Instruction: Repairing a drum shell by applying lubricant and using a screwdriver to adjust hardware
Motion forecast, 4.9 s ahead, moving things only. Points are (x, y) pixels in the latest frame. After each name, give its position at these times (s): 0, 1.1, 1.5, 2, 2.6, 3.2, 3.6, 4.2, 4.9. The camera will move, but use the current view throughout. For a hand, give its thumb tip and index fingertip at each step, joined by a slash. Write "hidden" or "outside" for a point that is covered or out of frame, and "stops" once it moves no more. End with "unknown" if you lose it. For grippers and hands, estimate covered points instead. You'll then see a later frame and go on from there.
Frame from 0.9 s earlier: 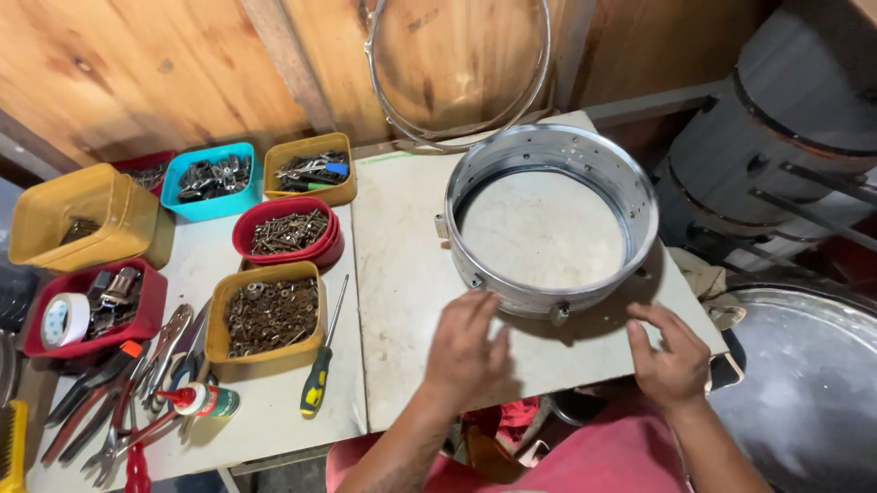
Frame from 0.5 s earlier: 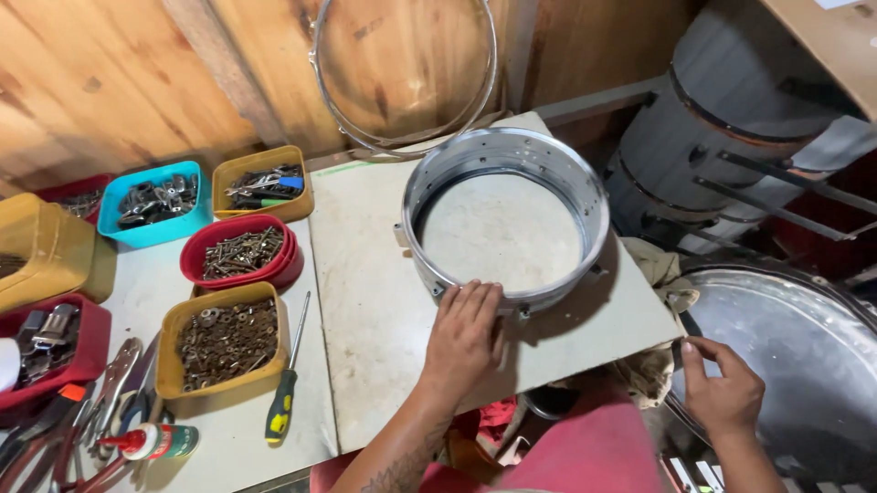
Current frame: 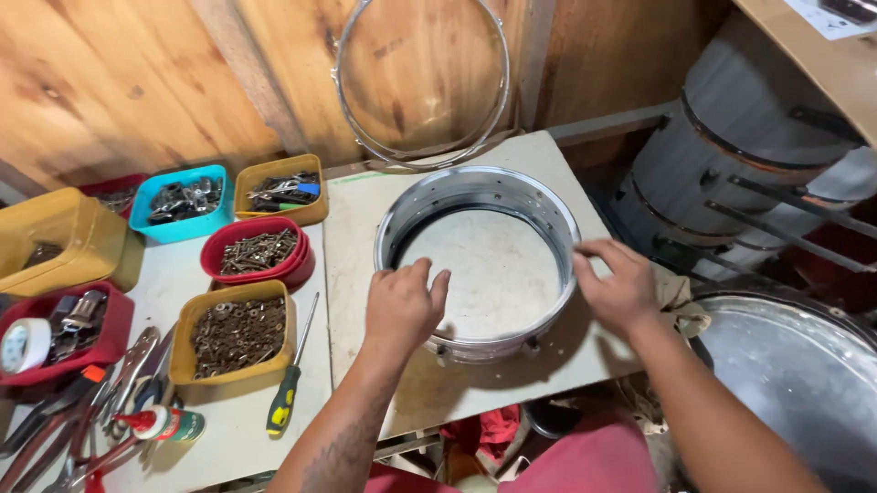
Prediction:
screwdriver with black and yellow handle: (292, 374) (292, 374) (292, 374) (292, 374) (292, 374) (292, 374) (292, 374) (290, 365) (459, 236)
left hand: (449, 276)/(432, 264) (456, 284)/(441, 280) (454, 283)/(440, 277) (459, 282)/(442, 277) (460, 282)/(444, 275) (462, 283)/(444, 275) (460, 282)/(445, 276) (298, 411)/(282, 386) (456, 280)/(446, 254)
right hand: (575, 253)/(575, 250) (515, 260)/(517, 252) (514, 259)/(517, 252) (518, 258)/(518, 253) (518, 258)/(519, 253) (515, 254)/(516, 247) (515, 257)/(516, 252) (504, 259)/(509, 253) (507, 260)/(512, 254)

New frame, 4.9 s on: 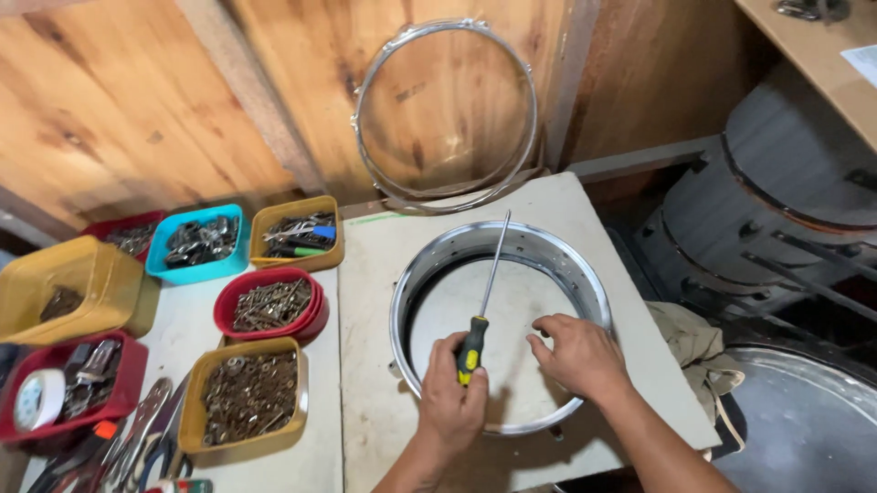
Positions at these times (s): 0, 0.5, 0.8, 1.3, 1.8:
screwdriver with black and yellow handle: (481, 319) (502, 320) (504, 310) (505, 309) (483, 294)
left hand: (476, 370)/(466, 337) (493, 367)/(488, 337) (494, 355)/(484, 323) (493, 352)/(484, 320) (484, 343)/(473, 318)
right hand: (530, 337)/(536, 326) (537, 330)/(539, 325) (546, 348)/(546, 337) (549, 363)/(549, 351) (545, 346)/(548, 338)

